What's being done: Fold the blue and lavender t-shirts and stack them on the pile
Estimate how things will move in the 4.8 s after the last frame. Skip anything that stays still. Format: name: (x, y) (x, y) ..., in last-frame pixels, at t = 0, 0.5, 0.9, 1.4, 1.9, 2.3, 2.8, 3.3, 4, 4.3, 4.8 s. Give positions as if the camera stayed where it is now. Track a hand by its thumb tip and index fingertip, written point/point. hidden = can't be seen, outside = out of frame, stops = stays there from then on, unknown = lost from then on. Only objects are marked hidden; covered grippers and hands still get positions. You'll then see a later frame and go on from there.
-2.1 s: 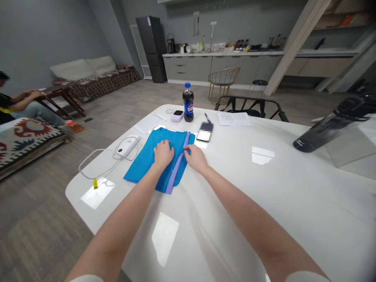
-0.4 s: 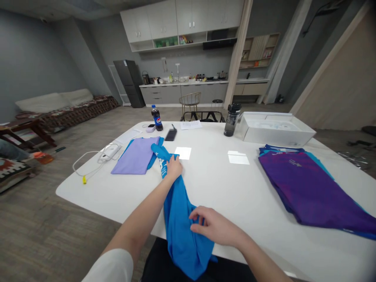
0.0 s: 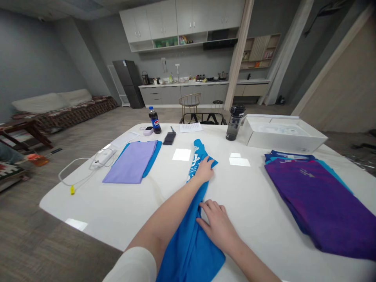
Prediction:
blue t-shirt with chest logos: (193, 213) (196, 200) (193, 190) (191, 189) (189, 186) (190, 186) (193, 188) (195, 186) (206, 180) (206, 179) (204, 175)
left hand: (210, 168)/(212, 160) (209, 153)/(208, 154) (180, 147)/(178, 144) (201, 156)/(200, 155) (159, 149)/(158, 144) (182, 158)/(177, 154) unknown
right hand: (198, 218)/(196, 208) (212, 184)/(211, 183) (210, 159)/(214, 157) (202, 146)/(200, 149) (192, 158)/(196, 156) (198, 157)/(200, 157) (196, 155)/(202, 152) (222, 149)/(225, 152) (217, 154)/(221, 151) (219, 151)/(222, 147) (217, 173)/(217, 173)

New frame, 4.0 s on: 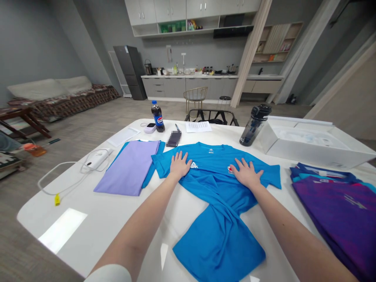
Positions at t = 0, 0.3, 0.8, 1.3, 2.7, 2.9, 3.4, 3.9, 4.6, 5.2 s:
blue t-shirt with chest logos: (216, 194) (217, 193) (217, 191) (220, 206) (215, 237) (218, 237) (214, 227) (213, 223) (213, 209) (226, 207)
left hand: (192, 160)/(187, 153) (191, 156)/(187, 149) (222, 202)/(232, 193) (214, 222)/(224, 219) outside (187, 274)/(188, 257) (187, 224)/(182, 200) (191, 183)/(184, 169) (193, 155)/(187, 149) (230, 148)/(231, 145)
right hand: (232, 164)/(235, 158) (233, 160)/(236, 155) (233, 190)/(233, 190) (237, 254)/(243, 259) outside outside (249, 245)/(249, 222) (241, 200)/(248, 187) (237, 160)/(241, 155) (278, 167)/(275, 168)

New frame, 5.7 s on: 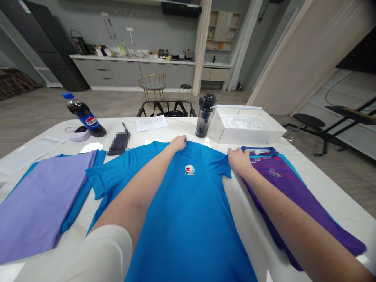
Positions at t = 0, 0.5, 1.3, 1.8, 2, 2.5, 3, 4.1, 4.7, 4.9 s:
blue t-shirt with chest logos: (182, 208) (163, 216) (155, 212) (151, 214) (154, 217) (147, 241) (142, 279) (133, 277) (152, 225) (152, 217)
left hand: (185, 143)/(186, 142) (163, 136)/(163, 138) (155, 155)/(153, 155) (159, 164)/(160, 155) (158, 169)/(158, 158) (169, 207)/(180, 202) (173, 230)/(185, 224) outside/(153, 280) (154, 161)/(149, 158) (155, 160)/(151, 160)
right hand: (232, 156)/(229, 155) (171, 141)/(165, 140) (184, 137)/(183, 136) (171, 145)/(173, 141) (173, 152)/(176, 146) (181, 225)/(187, 220) outside outside (183, 157)/(182, 153) (180, 145)/(179, 140)

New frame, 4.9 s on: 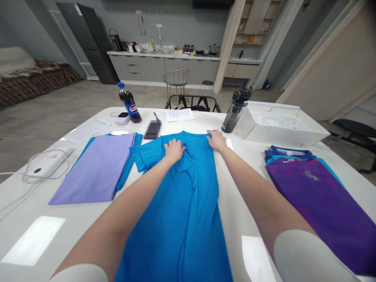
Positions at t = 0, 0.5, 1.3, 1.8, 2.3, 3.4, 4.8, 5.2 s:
blue t-shirt with chest logos: (179, 196) (178, 193) (177, 193) (172, 191) (189, 192) (194, 191) (188, 217) (189, 247)
left hand: (185, 147)/(181, 147) (181, 140)/(178, 142) (144, 147)/(144, 144) (149, 146)/(148, 144) (188, 139)/(190, 134) (190, 139)/(192, 134) (144, 270)/(139, 264) outside
right hand: (208, 136)/(207, 132) (211, 132)/(210, 133) (171, 137)/(170, 133) (169, 134)/(167, 134) (203, 134)/(204, 139) (211, 140)/(214, 135) (180, 233)/(175, 218) (187, 241)/(180, 228)

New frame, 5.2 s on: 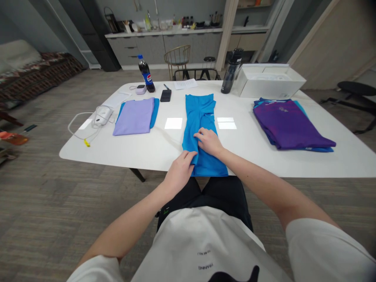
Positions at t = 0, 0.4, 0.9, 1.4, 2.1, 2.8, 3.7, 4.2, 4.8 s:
blue t-shirt with chest logos: (200, 132) (202, 133) (202, 132) (203, 131) (201, 121) (200, 107) (200, 105) (201, 108) (202, 111)
left hand: (192, 162)/(198, 154) (210, 178)/(207, 179) (190, 163)/(199, 164) (189, 166)/(195, 168) (197, 119)/(195, 119) (193, 84)/(193, 86) (191, 119)/(186, 116) (186, 122)/(186, 119) (190, 122)/(189, 122)
right hand: (198, 139)/(194, 136) (210, 148)/(205, 147) (213, 156)/(208, 152) (226, 166)/(221, 166) (212, 123)/(214, 123) (208, 86)/(208, 87) (209, 114)/(213, 119) (215, 119)/(219, 125) (214, 124)/(221, 127)

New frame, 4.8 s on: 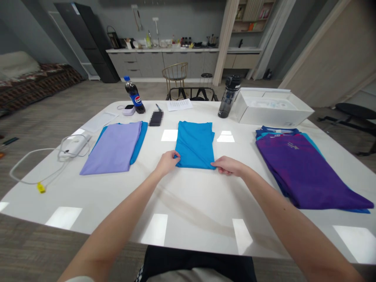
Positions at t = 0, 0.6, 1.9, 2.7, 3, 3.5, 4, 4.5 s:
blue t-shirt with chest logos: (195, 145) (195, 146) (196, 144) (195, 142) (199, 136) outside outside (332, 163)
left hand: (180, 158)/(180, 157) (183, 127)/(179, 127) (196, 133)/(195, 128) (186, 123)/(182, 125) (188, 116)/(188, 117) (273, 118)/(266, 114) outside (289, 128)/(279, 121)
right hand: (209, 162)/(218, 167) (207, 129)/(210, 130) (200, 128)/(201, 124) (207, 127)/(209, 127) (213, 120)/(213, 121) (357, 135)/(344, 129) outside (338, 132)/(339, 129)

